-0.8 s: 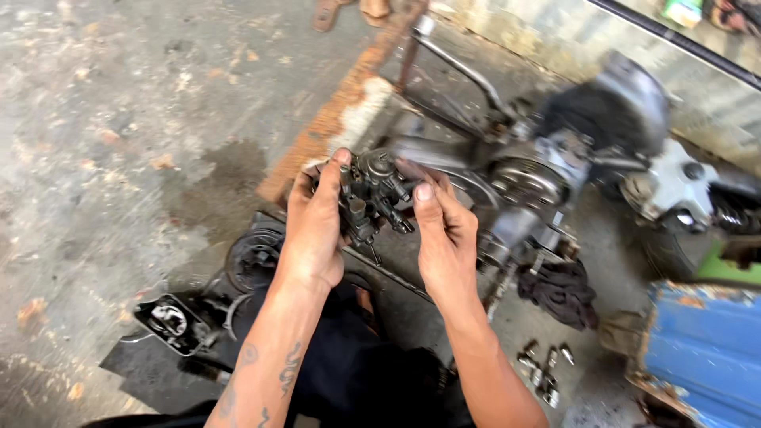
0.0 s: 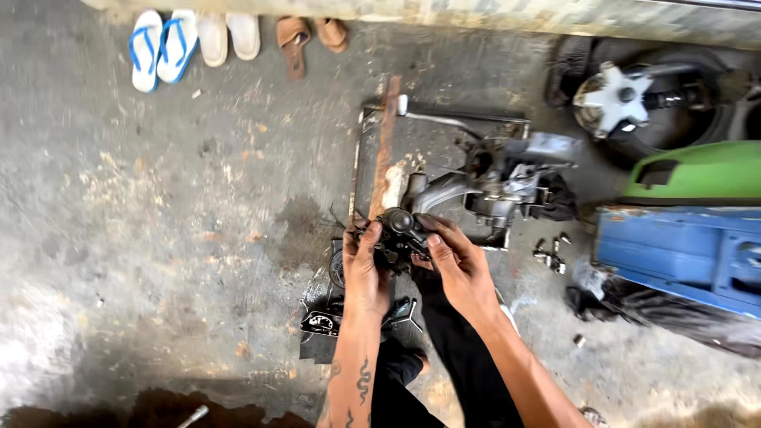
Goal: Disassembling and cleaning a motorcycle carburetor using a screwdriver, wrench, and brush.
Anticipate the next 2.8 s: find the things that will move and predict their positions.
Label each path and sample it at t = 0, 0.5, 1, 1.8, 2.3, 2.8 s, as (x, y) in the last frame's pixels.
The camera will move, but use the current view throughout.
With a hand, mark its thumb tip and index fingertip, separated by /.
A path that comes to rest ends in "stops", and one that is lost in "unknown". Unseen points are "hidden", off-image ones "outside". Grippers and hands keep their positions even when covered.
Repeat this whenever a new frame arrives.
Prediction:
metal motorcycle carburetor: (398, 238) (399, 238) (390, 229) (383, 269) (413, 242) (398, 253)
black cloth: hidden (452, 16) (452, 16) (474, 309) (521, 307) (513, 313)
left hand: (381, 219)/(369, 220) (379, 219)/(369, 223) (372, 213)/(360, 215) (366, 258)/(356, 249) (382, 224)/(389, 210) (376, 218)/(381, 199)
right hand: (430, 241)/(415, 221) (428, 230)/(428, 223) (445, 128)/(448, 114) (507, 251)/(494, 238) (452, 278)/(450, 234) (476, 271)/(462, 247)

